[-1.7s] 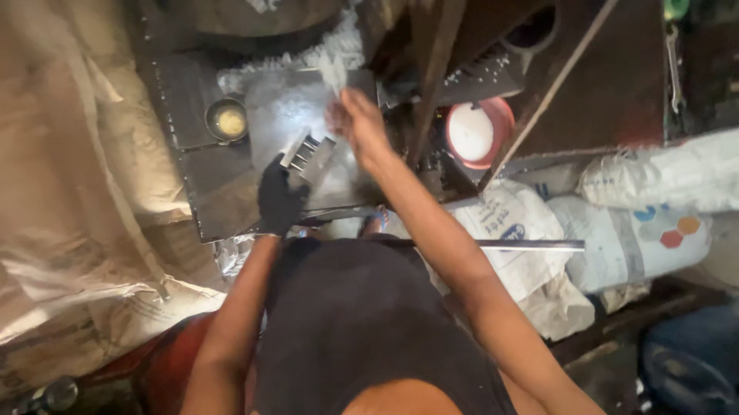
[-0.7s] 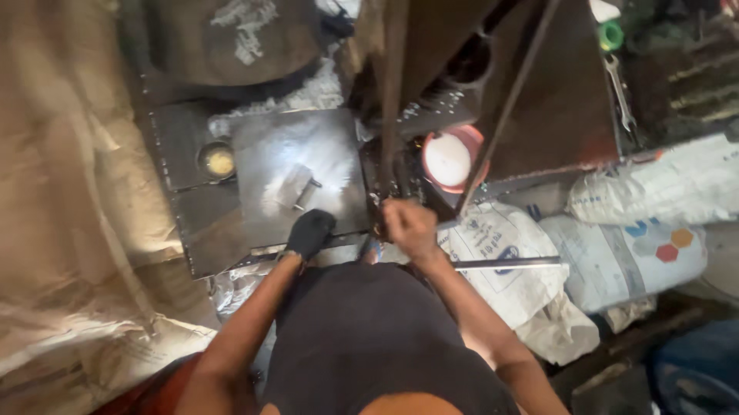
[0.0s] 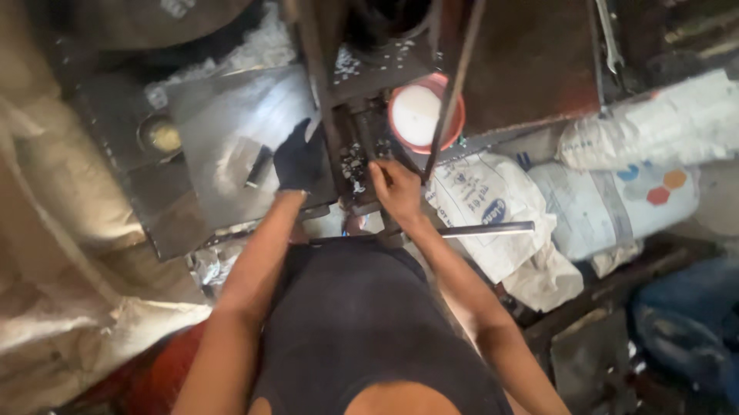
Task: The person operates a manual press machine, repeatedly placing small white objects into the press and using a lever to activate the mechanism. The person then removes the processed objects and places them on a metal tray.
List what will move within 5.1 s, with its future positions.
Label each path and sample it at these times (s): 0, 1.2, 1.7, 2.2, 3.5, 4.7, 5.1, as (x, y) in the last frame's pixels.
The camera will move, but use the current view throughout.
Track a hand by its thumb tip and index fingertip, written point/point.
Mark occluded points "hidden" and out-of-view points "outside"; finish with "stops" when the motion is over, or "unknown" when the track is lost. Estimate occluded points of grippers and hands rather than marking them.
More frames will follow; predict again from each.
steel mold block: (245, 163) (257, 145) (313, 76) hidden hidden hidden hidden
left hand: (318, 135)/(309, 121) (272, 168)/(246, 136) (319, 102)/(295, 68) (342, 95)/(332, 69) (316, 253)/(314, 248) (368, 165)/(372, 160) (367, 164)/(374, 160)
right hand: (371, 167)/(374, 163) (338, 186)/(336, 181) (385, 153)/(390, 152) (390, 154)/(392, 154) (494, 223)/(466, 210) (694, 113)/(721, 106) outside

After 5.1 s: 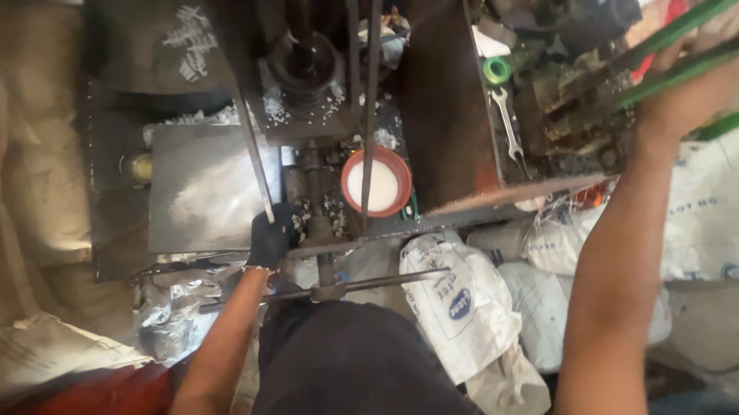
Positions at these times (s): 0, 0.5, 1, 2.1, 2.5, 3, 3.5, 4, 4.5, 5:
steel T-bar screw handle: (327, 292) (327, 292) (327, 292) (327, 292) (327, 289) (338, 300) (334, 299) (346, 301) (336, 293) (336, 293)
green lever: (681, 71) (663, 77) (658, 80) (639, 83) (639, 83) hidden hidden hidden hidden hidden
left hand: (287, 212)/(296, 211) (288, 210)/(297, 213) (288, 212)/(296, 211) (290, 219)/(287, 215) (248, 312)/(237, 306) (248, 311)/(236, 300) (255, 296)/(251, 295) (244, 253)/(250, 246) (252, 213)/(252, 210) (296, 169)/(294, 161)
right hand: (677, 43)/(683, 46) (663, 50)/(664, 58) (667, 55)/(665, 58) (686, 138)/(680, 144) (591, 193)/(614, 182) (464, 256)/(453, 270) (450, 274)/(428, 286) (205, 305)/(216, 296) (292, 204)/(291, 215) (343, 157)/(339, 157)

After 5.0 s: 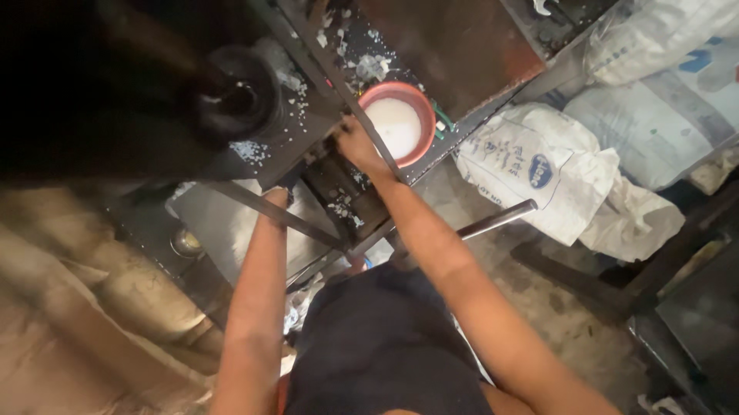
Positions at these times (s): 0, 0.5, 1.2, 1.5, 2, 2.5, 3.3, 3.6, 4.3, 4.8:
steel mold block: hidden (249, 215) (231, 253) (225, 249) (227, 253) (227, 253) (227, 253) (232, 255) (244, 259) (244, 255)
left hand: (298, 165)/(290, 157) (266, 222)/(232, 214) (248, 258)/(211, 256) (243, 253)/(204, 252) (218, 277)/(220, 269) (252, 302)/(242, 282) (277, 182)/(269, 174) (259, 192)/(256, 184) (240, 258)/(235, 238) (262, 267)/(227, 229)
right hand: (334, 128)/(330, 130) (317, 138)/(317, 131) (337, 145)/(337, 132) (376, 130)/(389, 118) (259, 286)/(258, 252) (249, 281)/(249, 231) (343, 212)/(343, 203) (341, 212)/(343, 204) (338, 210)/(342, 206) (331, 208)/(335, 205)

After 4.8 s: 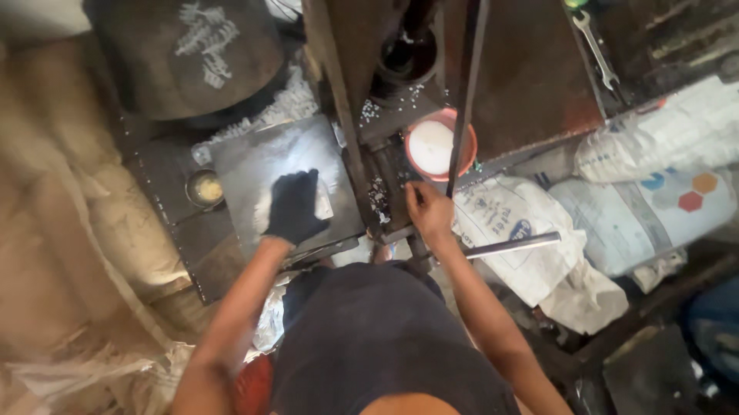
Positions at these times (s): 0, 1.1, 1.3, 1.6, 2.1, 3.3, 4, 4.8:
steel mold block: (319, 202) (291, 201) (290, 203) (292, 200) (292, 201) (278, 207) (278, 207) (308, 182)
white molded plastic piece: hidden hidden hidden (305, 210) (278, 105) hidden hidden hidden
left hand: (329, 219)/(314, 172) (272, 181)/(268, 176) (267, 182)/(268, 179) (266, 188)/(266, 184) (287, 230)/(254, 204) (352, 153)/(349, 142) (291, 243)/(281, 231) (306, 207)/(283, 180)
right hand: (409, 185)/(412, 184) (296, 209)/(299, 209) (302, 208)/(300, 209) (318, 216)/(315, 217) (294, 146)/(288, 139) (411, 198)/(413, 195) (304, 224)/(320, 189) (382, 217)/(381, 211)

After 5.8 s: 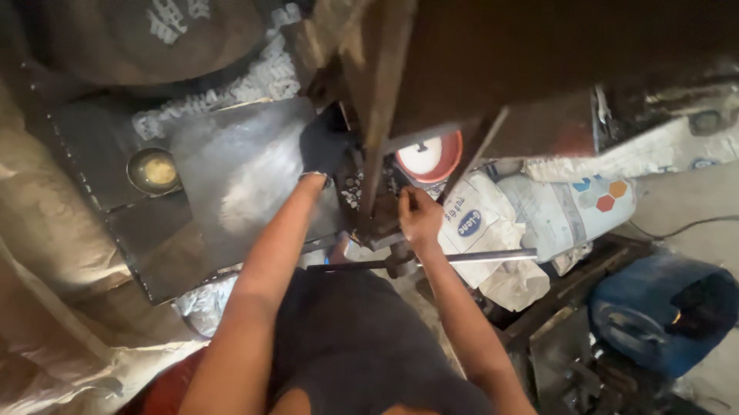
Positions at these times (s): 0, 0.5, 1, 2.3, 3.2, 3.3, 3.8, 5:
steel T-bar screw handle: (401, 263) (408, 268) (396, 266) (425, 264) (425, 264) (425, 264) (425, 264) (393, 252)
green lever: hidden hidden hidden (728, 48) outside outside outside (735, 26)
left hand: (354, 132)/(337, 106) (293, 188)/(296, 181) (334, 277)/(342, 267) (387, 203)/(386, 196) (386, 200)/(384, 199) (386, 198)/(387, 202) (392, 198)/(393, 199) (342, 287)/(328, 279)
right hand: (405, 192)/(408, 189) (444, 260)/(448, 253) (426, 239)/(407, 241) (619, 174)/(628, 167) outside outside outside outside

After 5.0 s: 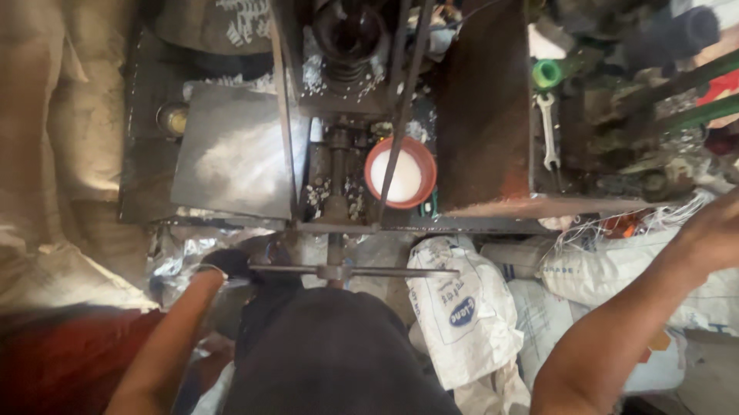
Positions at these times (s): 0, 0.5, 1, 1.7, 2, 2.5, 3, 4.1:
steel mold block: hidden hidden hidden hidden hidden hidden (262, 117) (222, 135)
steel T-bar screw handle: (334, 272) (344, 275) (344, 282) (342, 276) (351, 280) stops
left hand: (262, 271)/(257, 262) (257, 272)/(243, 265) (270, 260)/(267, 258) (241, 184)/(250, 187) (276, 175)/(281, 183) (328, 123)/(325, 113) (256, 132)/(246, 104) (237, 186)/(238, 161)
right hand: outside (473, 261)/(460, 267) (450, 277)/(419, 295) (227, 239)/(238, 234) (323, 165)/(318, 172) (372, 131)/(368, 131) (354, 143)/(359, 140) (220, 180)/(255, 150)

